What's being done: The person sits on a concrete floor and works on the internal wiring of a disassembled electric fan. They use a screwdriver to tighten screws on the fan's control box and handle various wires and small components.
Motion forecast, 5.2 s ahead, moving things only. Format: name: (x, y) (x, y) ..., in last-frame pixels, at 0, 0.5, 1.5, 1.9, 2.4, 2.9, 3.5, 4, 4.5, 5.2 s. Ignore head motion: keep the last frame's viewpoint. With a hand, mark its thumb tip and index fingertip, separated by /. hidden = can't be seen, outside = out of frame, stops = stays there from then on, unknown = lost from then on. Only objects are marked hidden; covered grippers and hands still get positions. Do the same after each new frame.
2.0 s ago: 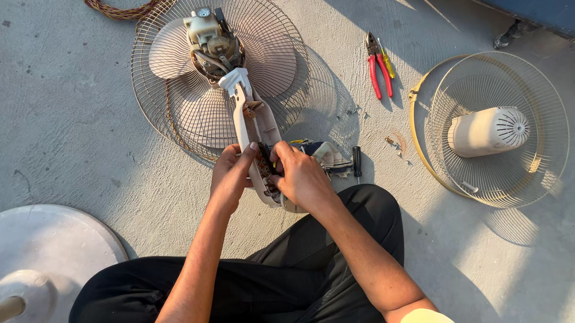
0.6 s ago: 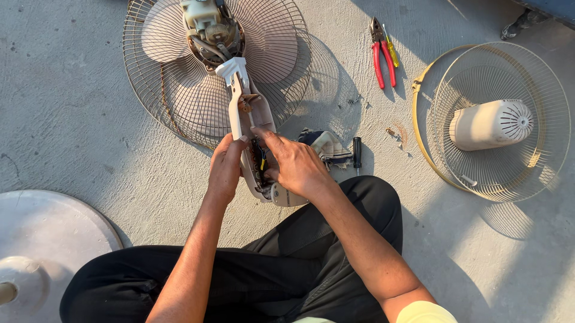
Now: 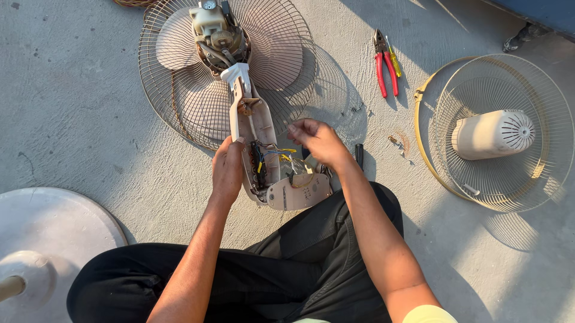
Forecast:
small metal screw: hidden hidden hidden hidden hidden hidden hidden (259, 123) (247, 124) (251, 117)
left hand: (240, 140)/(249, 143) (238, 140)/(245, 145) (234, 136)/(227, 126) (233, 128)/(213, 117) (237, 125)/(218, 118) (235, 126)/(216, 117) (235, 122)/(222, 116) (241, 137)/(232, 120) (240, 136)/(230, 115) (247, 128)/(246, 103)
right hand: (287, 126)/(285, 127) (269, 122)/(263, 131) (411, 96)/(411, 93) (408, 137)/(409, 137) (391, 141)/(395, 137) (396, 144)/(400, 144) (410, 115)/(417, 116) (259, 125)/(260, 119) (250, 127)/(251, 121) (255, 120)/(255, 121)

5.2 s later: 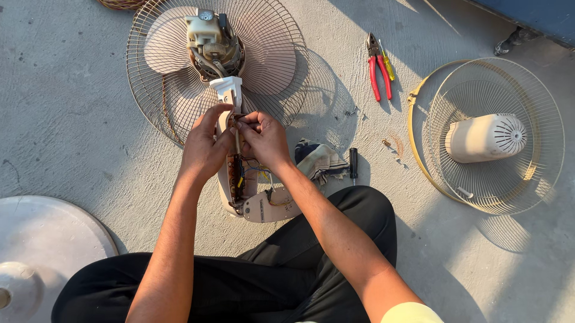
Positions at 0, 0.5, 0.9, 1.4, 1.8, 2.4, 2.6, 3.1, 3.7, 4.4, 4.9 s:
left hand: (231, 133)/(230, 107) (227, 135)/(224, 111) (227, 128)/(218, 115) (231, 124)/(217, 113) (230, 123)/(217, 115) (230, 121)/(216, 115) (231, 121)/(217, 116) (229, 126)/(218, 118) stops
right hand: (240, 124)/(240, 125) (244, 124)/(243, 122) (242, 126)/(241, 123) (243, 125)/(244, 122) (241, 121)/(241, 121) (239, 122)/(239, 123) (240, 122)/(239, 121) (262, 109)/(261, 106) (380, 112)/(379, 108) (409, 143)/(410, 140) (403, 149)/(404, 147)

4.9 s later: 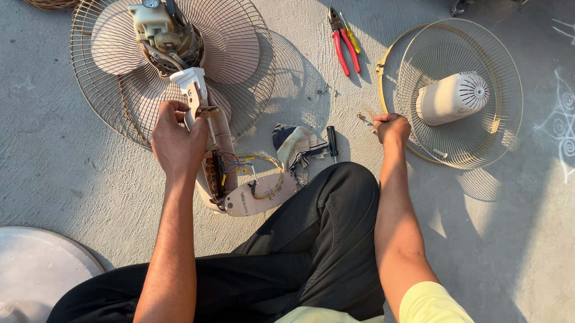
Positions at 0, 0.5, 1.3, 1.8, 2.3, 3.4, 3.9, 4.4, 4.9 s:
right hand: (375, 122)/(376, 120) (384, 117)/(383, 118) (384, 123)/(383, 121) (374, 125)/(373, 121) (372, 128)/(375, 128) (388, 125)/(389, 124) (373, 125)/(375, 123) (375, 120)/(378, 119) (379, 121)/(380, 120)

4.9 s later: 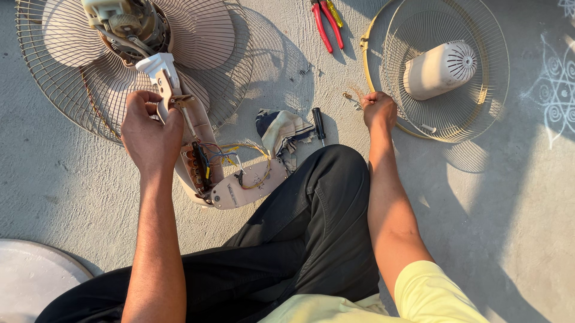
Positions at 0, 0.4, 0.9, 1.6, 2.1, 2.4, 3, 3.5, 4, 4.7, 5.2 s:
disassembled electric fan with open control housing: (167, 92) (167, 95) (165, 94) (160, 93) (159, 93) (160, 92) (160, 94) (161, 95) (160, 96) (151, 92) (154, 92)
small metal screw: hidden hidden (176, 97) (174, 101) (176, 104) (177, 102) (176, 104) (175, 104) (177, 108) (169, 100) (166, 100)
left hand: (172, 114)/(157, 102) (171, 114)/(156, 103) (172, 111)/(155, 100) (169, 109)/(152, 100) (167, 115)/(152, 100) (169, 116)/(152, 102) (172, 114)/(150, 101) (172, 114)/(150, 101) (169, 107)/(150, 102) (163, 104)/(143, 97) (164, 106)/(146, 100)
right hand: (364, 102)/(366, 101) (337, 76)/(334, 68) (185, 99)/(178, 90) (180, 104)/(180, 96) (185, 110)/(182, 102) (182, 107)/(181, 99) (185, 111)/(182, 99) (184, 110)/(179, 99) (188, 110)/(180, 103) (175, 103)/(170, 97) (182, 105)/(168, 98)

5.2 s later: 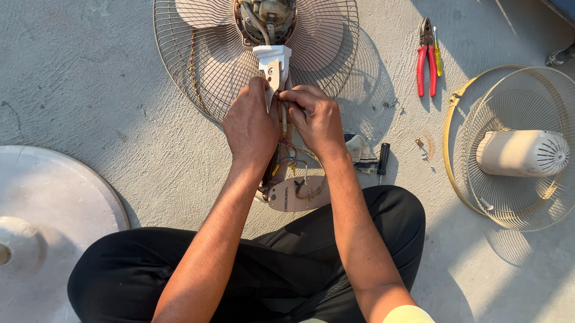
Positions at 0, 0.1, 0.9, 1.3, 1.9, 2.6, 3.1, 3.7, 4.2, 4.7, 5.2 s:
small metal screw: (279, 95) (279, 95) (282, 96) (283, 94) (284, 95) (283, 96) (287, 93) (286, 94) (287, 92) (288, 93) (292, 91)
left hand: (274, 100)/(262, 89) (275, 100)/(261, 89) (276, 103)/(264, 90) (279, 101)/(264, 91) (279, 102)/(267, 94) (279, 108)/(268, 96) (279, 118)/(269, 94) stops
right hand: (290, 106)/(282, 95) (290, 106)/(283, 94) (290, 102)/(286, 92) (290, 98)/(289, 91) (290, 99)/(288, 93) (288, 100)/(286, 94) (290, 95)/(292, 88) (289, 96)/(292, 94) (291, 92)/(296, 92) (290, 95)/(292, 95) (298, 94)/(298, 89)

